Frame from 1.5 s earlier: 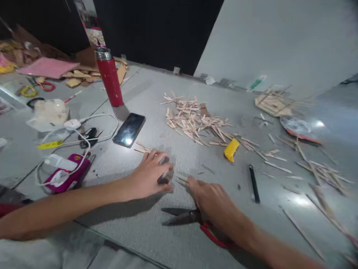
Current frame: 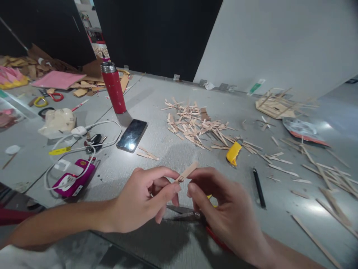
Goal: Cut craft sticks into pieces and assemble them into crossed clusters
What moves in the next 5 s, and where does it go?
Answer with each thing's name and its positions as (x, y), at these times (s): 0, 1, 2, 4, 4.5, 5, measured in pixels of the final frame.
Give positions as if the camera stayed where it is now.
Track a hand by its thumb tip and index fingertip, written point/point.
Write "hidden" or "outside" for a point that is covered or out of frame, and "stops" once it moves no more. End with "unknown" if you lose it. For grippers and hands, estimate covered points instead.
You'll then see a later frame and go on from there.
scissors with red and yellow handles: (197, 216) (205, 217) (227, 233) hidden (222, 247) (222, 249)
wooden craft stick: (186, 173) (182, 168) (225, 198) (221, 233) stops
left hand: (181, 184)/(182, 189) (176, 176)/(175, 174) (227, 221)/(191, 163) (240, 252)/(218, 197) (240, 256)/(215, 197) (237, 251)/(215, 199)
right hand: (187, 183)/(185, 183) (238, 230)/(214, 217) (230, 268)/(193, 208) unknown

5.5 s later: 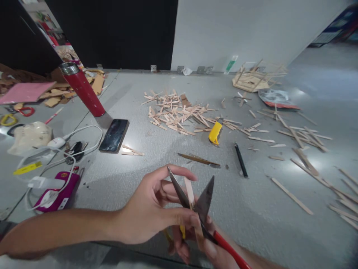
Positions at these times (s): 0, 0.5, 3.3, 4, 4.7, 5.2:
scissors with red and yellow handles: (204, 226) (204, 227) (204, 213) (204, 214) (207, 230) (206, 233)
wooden craft stick: (194, 211) (194, 209) (199, 187) (198, 190) (197, 215) (198, 217)
left hand: (206, 227)/(192, 181) (210, 225)/(193, 182) (197, 201)/(183, 219) (202, 215)/(183, 220) (205, 218)/(197, 178) (206, 225)/(197, 182)
right hand: (192, 232)/(177, 244) (195, 233)/(177, 247) (211, 244)/(174, 199) (201, 236)/(178, 205) (200, 237)/(166, 247) (195, 254)/(167, 242)

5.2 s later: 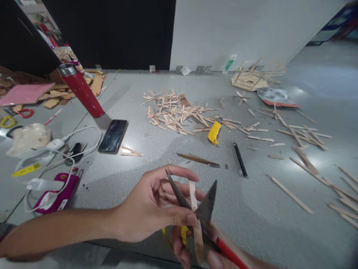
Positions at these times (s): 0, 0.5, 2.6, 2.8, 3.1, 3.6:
scissors with red and yellow handles: (205, 233) hidden hidden (198, 221) (193, 218) (214, 189)
wooden craft stick: (196, 218) (195, 214) (193, 207) (189, 204) (169, 182) (181, 180)
left hand: (204, 226)/(195, 183) (201, 220)/(193, 180) (198, 202)/(192, 170) (190, 184)/(185, 170) (170, 152)/(170, 151) (178, 163)/(171, 165)

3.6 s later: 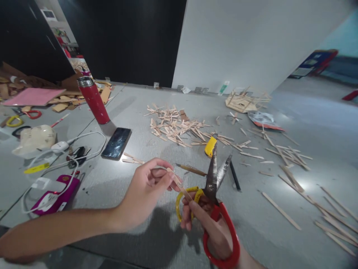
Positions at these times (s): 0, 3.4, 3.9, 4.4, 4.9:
scissors with red and yellow handles: (210, 197) hidden (207, 210) (206, 222) (203, 217)
wooden craft stick: (181, 187) (198, 206) (180, 168) (186, 161) (195, 192)
left hand: (180, 170)/(173, 172) (196, 190)/(193, 182) (178, 157)/(176, 161) (175, 159)/(173, 147) (184, 180)/(190, 163)

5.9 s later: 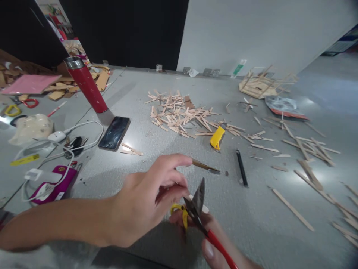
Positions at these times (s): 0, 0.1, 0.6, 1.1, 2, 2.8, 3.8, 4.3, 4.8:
scissors with red and yellow handles: (196, 218) (196, 218) (197, 223) (197, 223) (204, 202) (257, 197) (241, 205) (235, 218) (223, 219)
wooden craft stick: (192, 200) (190, 200) (191, 202) (190, 202) (188, 172) (209, 201) (196, 196) (191, 204) (195, 196)
left hand: (184, 186)/(191, 175) (185, 186)/(188, 162) (187, 186)/(187, 166) (189, 187)/(187, 165) (169, 157)/(161, 132) (190, 197)/(206, 194) (189, 178)/(187, 184) (203, 189)/(193, 189) (203, 203)/(193, 207)
right hand: (198, 244)/(175, 219) (197, 247)/(176, 224) (194, 237)/(180, 237) (186, 234)/(184, 244) (211, 209)/(181, 221) (220, 196)/(217, 211) (207, 199)/(205, 223) (196, 216)/(198, 227) unknown

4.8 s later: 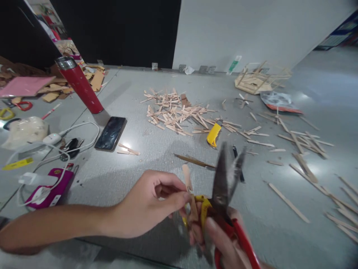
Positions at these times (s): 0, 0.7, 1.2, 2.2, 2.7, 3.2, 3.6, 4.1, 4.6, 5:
scissors with red and yellow handles: (218, 215) (199, 218) (200, 221) (199, 227) (195, 225) (195, 225) (196, 220) (202, 210) stops
wooden craft stick: (191, 194) (191, 192) (191, 206) (193, 208) (187, 208) (185, 209) (189, 204) (197, 190) (201, 184) (200, 185)
left hand: (198, 201)/(189, 205) (194, 211)/(166, 147) (198, 202)/(196, 173) (194, 188)/(198, 180) (198, 184)/(196, 183) (201, 186)/(200, 184) (196, 184)/(193, 171) (197, 198)/(198, 197) (195, 199)/(199, 195) (195, 198)/(200, 193)

